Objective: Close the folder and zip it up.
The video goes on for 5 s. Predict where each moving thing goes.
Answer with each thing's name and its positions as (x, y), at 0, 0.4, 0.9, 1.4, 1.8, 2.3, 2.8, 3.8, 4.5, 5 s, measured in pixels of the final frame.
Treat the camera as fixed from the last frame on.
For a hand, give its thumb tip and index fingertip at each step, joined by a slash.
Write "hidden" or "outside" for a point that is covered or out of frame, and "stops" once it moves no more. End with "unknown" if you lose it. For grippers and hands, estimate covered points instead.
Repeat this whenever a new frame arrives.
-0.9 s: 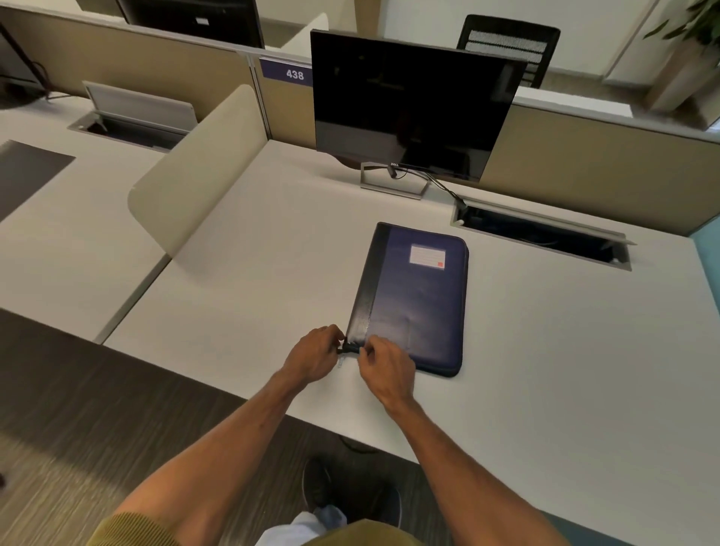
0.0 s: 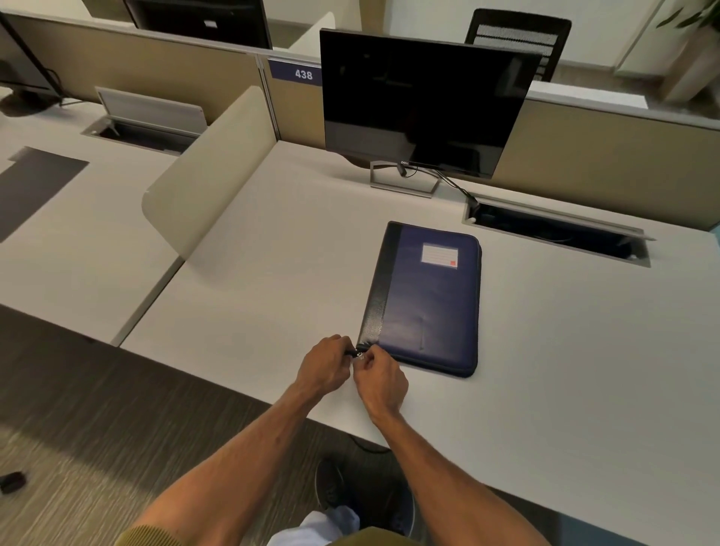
left hand: (347, 352)/(348, 351) (351, 349)/(346, 351) (348, 347)/(346, 346) (376, 364)/(376, 319) (386, 354)/(387, 320) (385, 354)/(385, 319) (358, 345)/(368, 311) (466, 371)/(462, 329) (448, 368)/(454, 337) (467, 339)/(448, 310)
right hand: (362, 356)/(366, 358) (364, 352)/(371, 354) (405, 356)/(410, 359) (406, 362)/(415, 365) (408, 364)/(412, 364) (400, 364)/(401, 361) (468, 379)/(466, 377) (482, 367)/(479, 365) (485, 319)/(481, 320) (474, 322)/(470, 322)

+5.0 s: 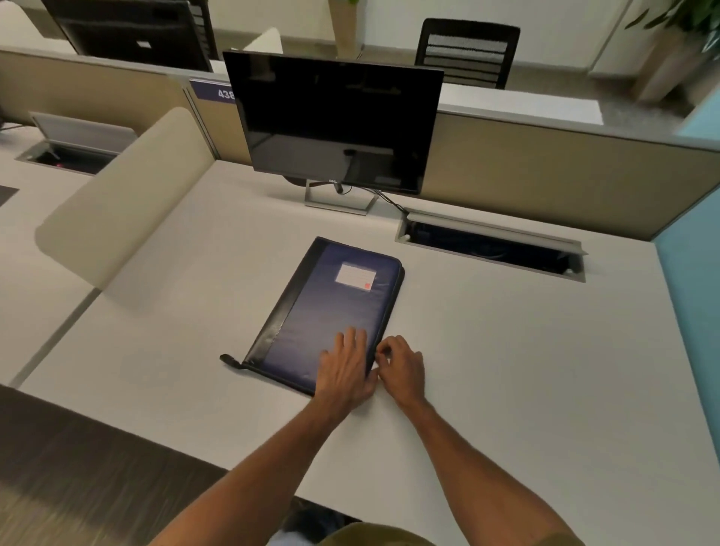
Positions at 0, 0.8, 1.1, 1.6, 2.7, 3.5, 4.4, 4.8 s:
navy blue zip folder: (328, 314) (323, 312) (323, 313) (321, 320) (319, 324) (325, 320) (325, 325) (325, 331)
left hand: (377, 370)/(360, 339) (366, 363)/(347, 328) (358, 371)/(346, 332) (346, 390)/(337, 346) (399, 317)/(402, 284) (342, 273)/(325, 255) (340, 274)/(328, 253) (301, 295)/(295, 290)
right hand: (385, 352)/(383, 351) (373, 360)/(373, 364) (387, 332)/(387, 333) (411, 307)/(410, 309) (411, 279)/(411, 282) (381, 258)/(381, 263) (362, 241)/(360, 237) (384, 321)/(402, 327)

